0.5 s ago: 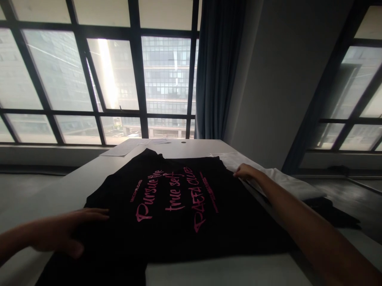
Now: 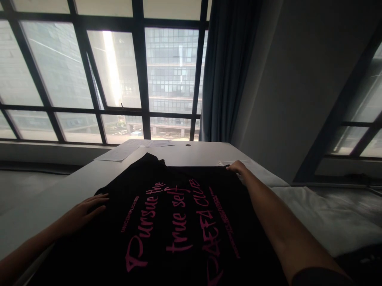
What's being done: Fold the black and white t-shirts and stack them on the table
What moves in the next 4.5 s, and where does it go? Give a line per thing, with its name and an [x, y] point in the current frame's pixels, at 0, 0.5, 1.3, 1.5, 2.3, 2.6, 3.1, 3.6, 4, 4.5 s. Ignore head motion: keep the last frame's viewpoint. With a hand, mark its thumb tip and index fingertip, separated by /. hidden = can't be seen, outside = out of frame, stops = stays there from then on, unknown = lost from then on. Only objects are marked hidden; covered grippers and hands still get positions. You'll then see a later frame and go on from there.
black t-shirt with pink lettering: [170, 222] [170, 218] [170, 217] [171, 215] [171, 211] [171, 215] [168, 226] [163, 243] [165, 243] [163, 246]
left hand: [106, 208]/[111, 200] [100, 206]/[107, 202] [152, 176]/[149, 170] [148, 170]/[146, 166] [151, 177]/[148, 171] [147, 187]/[149, 180] [93, 239]/[103, 229] outside outside outside

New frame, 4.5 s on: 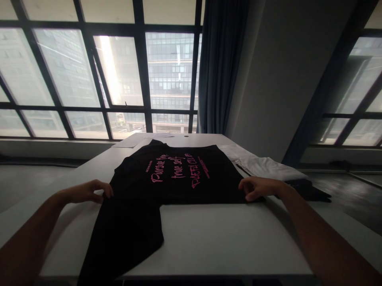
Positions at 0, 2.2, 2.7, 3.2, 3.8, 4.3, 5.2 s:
black t-shirt with pink lettering: [171, 176] [173, 166] [176, 181] [176, 178] [175, 179] [176, 178] [177, 183]
right hand: [245, 198]/[241, 191] [234, 169]/[233, 163] [241, 182]/[241, 176] [233, 175]/[236, 175] [217, 181]/[214, 177] [231, 172]/[229, 168] [210, 163]/[215, 172]

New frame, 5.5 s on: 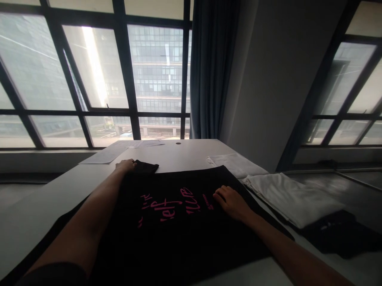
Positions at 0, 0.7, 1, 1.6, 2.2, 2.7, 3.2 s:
black t-shirt with pink lettering: [167, 221] [160, 223] [154, 240] [148, 243] [160, 239] [164, 230] [158, 231]
left hand: [138, 164]/[134, 163] [108, 162]/[109, 155] [68, 242]/[82, 222] [15, 219]/[48, 205] [92, 278]/[96, 270] [101, 201]/[101, 196] [103, 189]/[100, 191]
right hand: [212, 194]/[215, 198] [215, 193]/[217, 197] [225, 198]/[214, 179] [222, 197]/[211, 191] [238, 194]/[232, 191] [230, 191]/[226, 184] [221, 178]/[222, 179]

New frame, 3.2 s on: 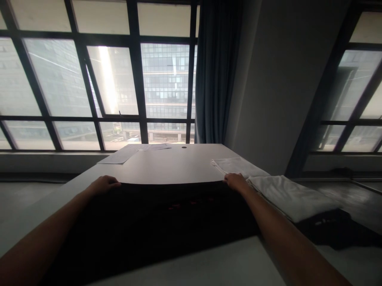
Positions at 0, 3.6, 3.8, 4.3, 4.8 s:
black t-shirt with pink lettering: [167, 222] [176, 216] [170, 221] [186, 206] [206, 201]
left hand: [121, 183]/[117, 186] [104, 225]/[110, 208] [102, 229]/[111, 208] [134, 185]/[138, 175] [188, 194]/[186, 181]
right hand: [224, 179]/[225, 180] [160, 192]/[162, 187] [139, 184]/[141, 181] [171, 169]/[172, 167] [204, 164]/[209, 167]

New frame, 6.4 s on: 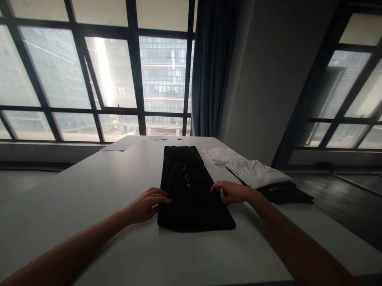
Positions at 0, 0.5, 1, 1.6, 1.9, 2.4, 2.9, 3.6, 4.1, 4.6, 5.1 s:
black t-shirt with pink lettering: [189, 186] [189, 192] [186, 177] [184, 176] [182, 174] [184, 191] [185, 191] [182, 191] [184, 189] [184, 191] [177, 179]
left hand: [160, 206]/[172, 204] [158, 211]/[170, 212] [163, 170]/[166, 172] [162, 192]/[162, 184] [160, 187]/[160, 180] [157, 211]/[164, 200] [158, 182]/[158, 173] [170, 210]/[177, 193] [152, 199]/[161, 191] [154, 194]/[158, 195] [156, 181]/[153, 173]
right hand: [226, 206]/[212, 195] [224, 202]/[218, 201] [211, 171]/[209, 175] [206, 186]/[207, 177] [208, 179]/[206, 172] [218, 201]/[209, 191] [207, 179]/[203, 174] [192, 196]/[191, 185] [215, 192]/[204, 182] [212, 192]/[205, 191] [198, 176]/[199, 171]

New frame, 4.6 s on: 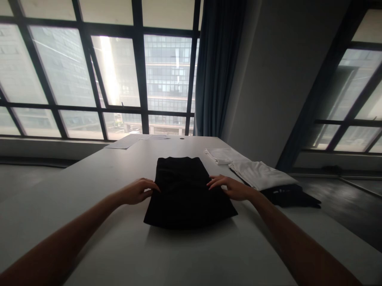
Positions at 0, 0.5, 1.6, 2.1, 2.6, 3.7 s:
black t-shirt with pink lettering: [186, 191] [179, 179] [179, 182] [178, 184] [179, 178] [213, 143]
left hand: [156, 194]/[161, 194] [159, 180]/[155, 172] [176, 180]/[173, 172] [170, 170]/[167, 165] [181, 188]/[179, 178] [153, 188]/[155, 181]
right hand: [215, 193]/[208, 192] [201, 177]/[202, 172] [179, 178]/[182, 170] [183, 171]/[188, 166] [181, 178]/[184, 171] [219, 129]/[220, 125]

